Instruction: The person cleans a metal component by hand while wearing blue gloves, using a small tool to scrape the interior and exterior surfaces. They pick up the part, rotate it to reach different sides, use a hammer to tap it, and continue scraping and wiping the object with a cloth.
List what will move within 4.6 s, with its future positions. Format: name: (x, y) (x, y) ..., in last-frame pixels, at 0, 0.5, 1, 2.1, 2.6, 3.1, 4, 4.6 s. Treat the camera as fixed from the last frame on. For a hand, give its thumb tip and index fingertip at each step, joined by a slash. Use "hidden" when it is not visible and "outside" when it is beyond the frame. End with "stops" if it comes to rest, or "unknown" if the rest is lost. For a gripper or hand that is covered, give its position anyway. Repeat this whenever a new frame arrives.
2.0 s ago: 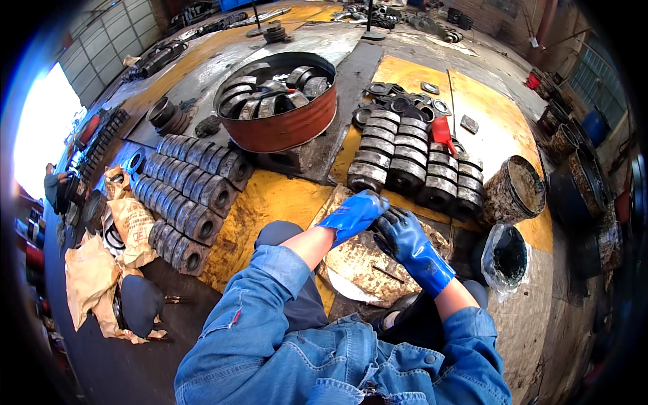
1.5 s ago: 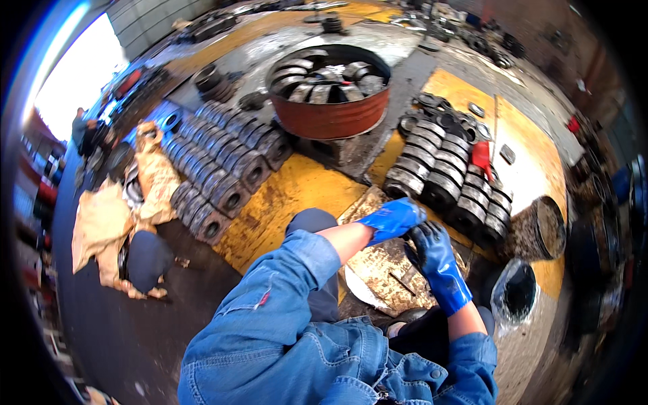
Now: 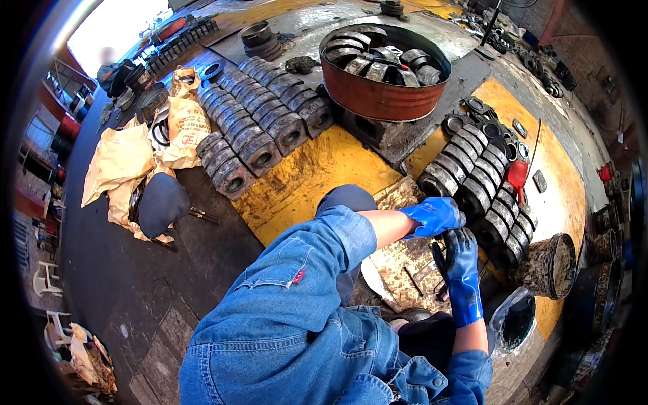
left hand: (463, 220)/(452, 221) (462, 220)/(452, 221) (459, 223)/(454, 221) (461, 223)/(452, 223) (466, 230)/(456, 224) (450, 222)/(448, 226) (437, 243)/(438, 234) (435, 245)/(439, 233)
right hand: (439, 243)/(446, 229) (439, 243)/(446, 230) (440, 243)/(446, 230) (438, 244)/(446, 231) (439, 245)/(445, 234) (434, 247)/(442, 230) (511, 264)/(509, 263) (507, 261)/(503, 256)

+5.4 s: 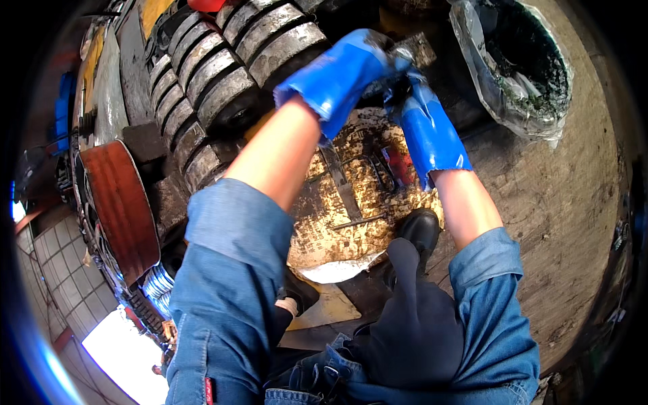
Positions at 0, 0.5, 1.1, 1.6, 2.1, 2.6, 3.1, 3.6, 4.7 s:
greasy square metal housing with round bore: (407, 61) (352, 85) (249, 214) (253, 217) (241, 211) (239, 211) (246, 213) stops
flat steel scraper with T-handle: (339, 182) (339, 182) (339, 182) (339, 182) (339, 182) (339, 182) (319, 207) (214, 214) (227, 192)
red hammer with dark grip: (402, 166) (402, 166) (402, 166) (402, 166) (402, 166) (402, 166) (413, 161) (424, 157) (326, 148)
left hand: (410, 62)/(404, 55) (343, 85)/(334, 75) (253, 201)/(253, 186) (259, 198)/(254, 186) (222, 221)/(233, 214) (244, 226)/(251, 221) (292, 245)/(292, 216) (199, 246)/(206, 235) (211, 229)/(211, 213)
right hand: (406, 63)/(397, 65) (382, 89)/(371, 90) (270, 273)/(264, 240) (260, 220)/(251, 220) (275, 197)/(282, 186) (396, 217)/(395, 205) (323, 239)/(331, 228) (440, 141)/(441, 135) (350, 176)/(360, 162)

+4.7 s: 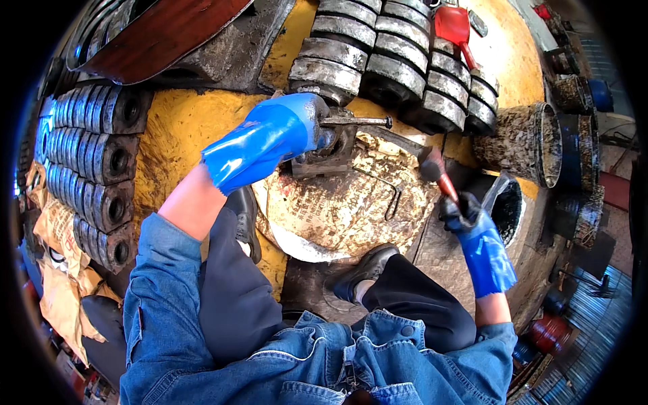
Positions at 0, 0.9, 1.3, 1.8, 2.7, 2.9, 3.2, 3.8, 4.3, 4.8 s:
flat steel scraper with T-handle: (342, 123) (346, 125) (345, 129) (347, 135) (352, 149) (366, 154) (382, 159) (357, 164) (357, 154) (360, 148)
red hammer with dark grip: (443, 180) (395, 134) (393, 139) (385, 173) (416, 198) (420, 201) (424, 205) stops
left hand: (329, 136)/(324, 122) (319, 141)/(325, 119) (299, 127)/(316, 115) (309, 167)/(314, 157) (318, 161)/(331, 140) (322, 169)/(325, 150) (365, 201)/(350, 162) (249, 156)/(229, 135) (249, 159)/(225, 148) (260, 148)/(240, 134)
right hand: (446, 203)/(444, 199) (402, 167)/(394, 180) (404, 170)/(398, 182) (399, 202)/(403, 192) (414, 167)/(431, 116) (364, 173)/(367, 136) (374, 177)/(372, 172) (372, 190)/(366, 184) (379, 179)/(375, 173) (367, 155)/(365, 154)

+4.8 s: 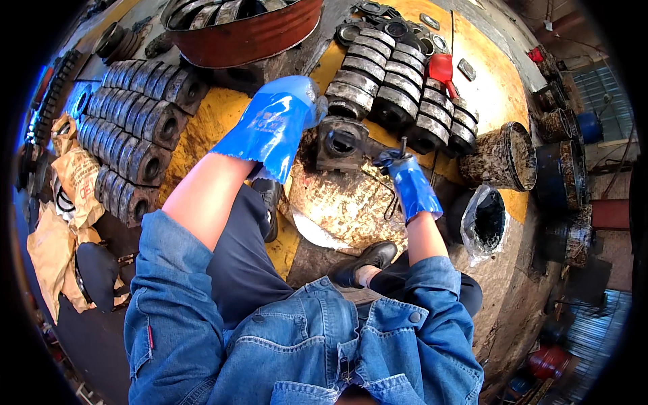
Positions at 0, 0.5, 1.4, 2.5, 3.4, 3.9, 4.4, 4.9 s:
greasy square metal housing with round bore: (341, 144) (341, 144) (341, 144) (341, 144) (341, 144) (341, 144) (343, 148) (342, 168)
flat steel scraper with T-handle: (371, 149) (371, 154) (379, 156) (452, 150) (464, 243) (411, 188) (382, 173) (376, 156)
left hand: (325, 103)/(310, 98) (313, 99)/(301, 92) (316, 107)/(305, 101) (328, 110)/(318, 100) (306, 124)/(305, 115) (300, 116)/(308, 114) (316, 138)/(315, 133) (306, 167)/(311, 151)
right hand: (376, 151)/(374, 153) (384, 152)/(383, 153) (391, 174)/(384, 175) (479, 159)/(477, 157) (452, 267)/(459, 256) (429, 202)/(420, 204) (399, 183)/(392, 185) (396, 156)/(387, 162)

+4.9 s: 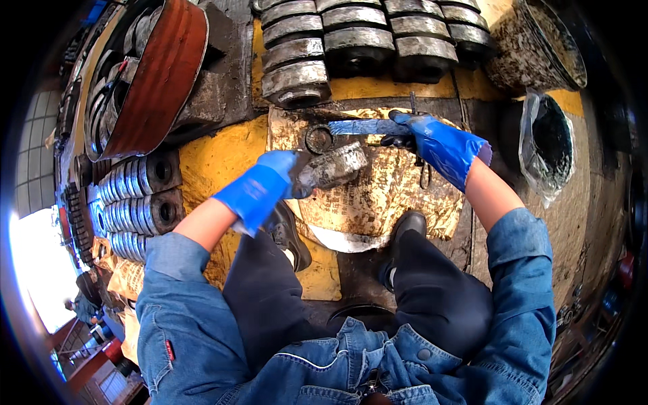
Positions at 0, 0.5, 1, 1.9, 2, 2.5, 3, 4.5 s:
flat steel scraper with T-handle: (369, 128) (340, 133) (329, 112) (290, 138) (303, 143) (283, 158) (278, 211) (280, 198)
thin dark metal ring: (319, 139) (319, 140) (264, 107) (196, 101) (192, 104) (215, 95) (231, 105) (260, 158)
left hand: (298, 184)/(296, 160) (300, 147)/(299, 144) (258, 125)/(265, 112) (195, 148)/(200, 128) (200, 148)/(204, 128) (208, 143)/(209, 125) (224, 124)/(224, 108) (188, 153)/(191, 142)
right hand: (393, 115)/(387, 128) (359, 115)/(362, 125) (381, 93)/(375, 106) (389, 148)/(348, 145) (393, 151)/(361, 153) (371, 164)/(355, 157) (339, 233)/(332, 212) (405, 247)/(365, 233)

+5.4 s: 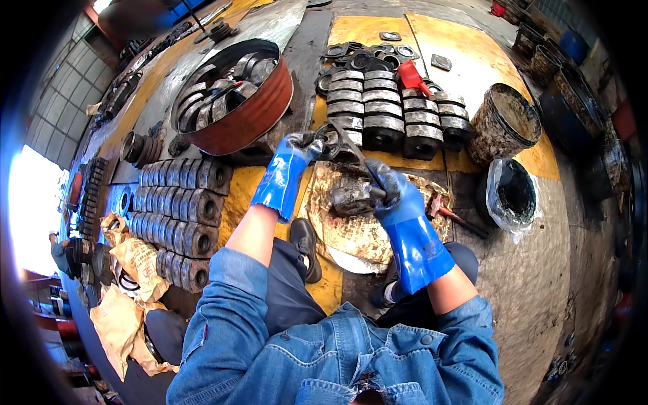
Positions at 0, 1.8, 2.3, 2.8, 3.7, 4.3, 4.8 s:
flat steel scraper with T-handle: (356, 154) (498, 260) (402, 137) (396, 128) (382, 131) (367, 146) (344, 154)
thin dark metal ring: (327, 141) (366, 119) (346, 107) (366, 114) (348, 117) (329, 113) (321, 115)
left hand: (324, 141)/(325, 137) (356, 127)/(361, 117) (329, 117)/(345, 112) (327, 126)/(344, 129) (342, 135)/(345, 127) (319, 130)/(321, 122) (317, 125)/(318, 118)
right hand: (374, 197)/(369, 167) (514, 262)/(508, 256) (442, 142)/(434, 150) (433, 143)/(432, 151) (421, 144)/(413, 150) (405, 152)/(397, 152) (361, 181)/(362, 167)

